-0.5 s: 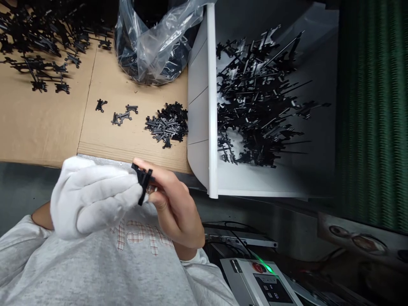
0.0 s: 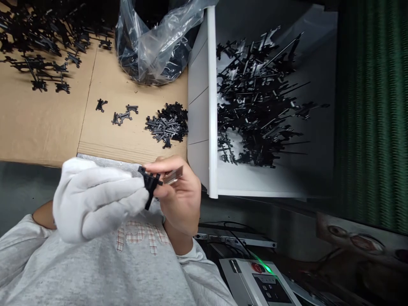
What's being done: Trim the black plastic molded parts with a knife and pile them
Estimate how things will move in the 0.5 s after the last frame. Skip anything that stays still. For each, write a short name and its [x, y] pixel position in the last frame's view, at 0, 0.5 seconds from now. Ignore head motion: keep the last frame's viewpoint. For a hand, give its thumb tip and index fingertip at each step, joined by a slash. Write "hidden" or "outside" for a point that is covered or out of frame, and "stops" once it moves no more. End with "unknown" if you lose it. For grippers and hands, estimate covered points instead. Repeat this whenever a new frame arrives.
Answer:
small metal trimming knife: [171, 177] [185, 171]
black H-shaped plastic part: [150, 184] [154, 162]
right hand: [147, 191]/[142, 168] [155, 159]/[152, 155]

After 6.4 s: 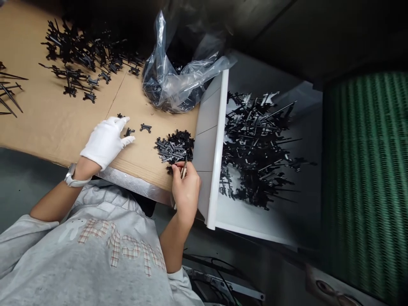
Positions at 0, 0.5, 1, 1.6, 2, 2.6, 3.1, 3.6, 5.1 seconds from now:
small metal trimming knife: [183, 173] [171, 172] [167, 184] [166, 197] [159, 190] [161, 196] [162, 201] hidden hidden
black H-shaped plastic part: [129, 133] [144, 157] [151, 170] [147, 179] [149, 189] [152, 195] [155, 199] stops
left hand: [130, 136]/[127, 119] [139, 153]/[153, 145] [150, 164]/[148, 166] [157, 157]/[146, 174] [158, 164]/[153, 184] [158, 166]/[147, 190] [162, 167]/[149, 193] [158, 169]/[145, 193] [154, 172]/[144, 194]
right hand: [175, 165]/[175, 168] [160, 161]/[160, 157] [150, 177]/[147, 172] [157, 199]/[151, 173] [150, 196]/[152, 171] [149, 199]/[155, 179] [151, 204]/[158, 182] [150, 202]/[154, 187] [150, 207]/[158, 186]

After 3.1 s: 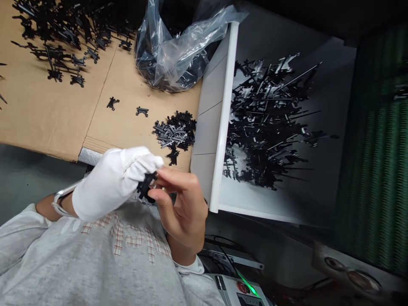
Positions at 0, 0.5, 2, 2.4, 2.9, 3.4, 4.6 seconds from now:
small metal trimming knife: [157, 186] hidden hidden [159, 185] [180, 181] [183, 169] [164, 161]
black H-shaped plastic part: [147, 184] [146, 186] [146, 187] [145, 186] [150, 185] [171, 158] hidden
black H-shaped plastic part: [113, 104] [113, 104] [113, 104] [113, 104] [113, 104] [113, 104] [144, 147]
left hand: [155, 149]/[143, 179] [153, 152]/[139, 179] [147, 156]/[138, 180] [147, 157]/[144, 178] [151, 156]/[160, 164] [125, 120]/[119, 109] [142, 149]/[143, 141]
right hand: [146, 190]/[151, 165] [145, 188]/[147, 172] [145, 194]/[150, 170] [144, 190]/[147, 172] [147, 178]/[152, 176] [173, 150]/[174, 154] [148, 141]/[147, 146]

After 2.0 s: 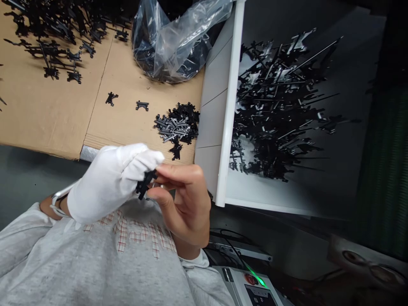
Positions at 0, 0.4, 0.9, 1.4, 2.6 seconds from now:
small metal trimming knife: hidden [161, 180] [183, 176] [187, 163] [166, 155]
black H-shaped plastic part: [146, 183] [145, 182] [150, 180] [174, 153] hidden
black H-shaped plastic part: [112, 99] [112, 99] [112, 99] [112, 99] [144, 141]
left hand: [147, 150]/[138, 176] [147, 152]/[145, 174] [151, 151]/[161, 159] [125, 116]/[118, 105] [143, 145]/[144, 136]
right hand: [146, 190]/[150, 165] [146, 186]/[147, 167] [148, 173]/[153, 171] [176, 145]/[177, 149] [149, 136]/[148, 141]

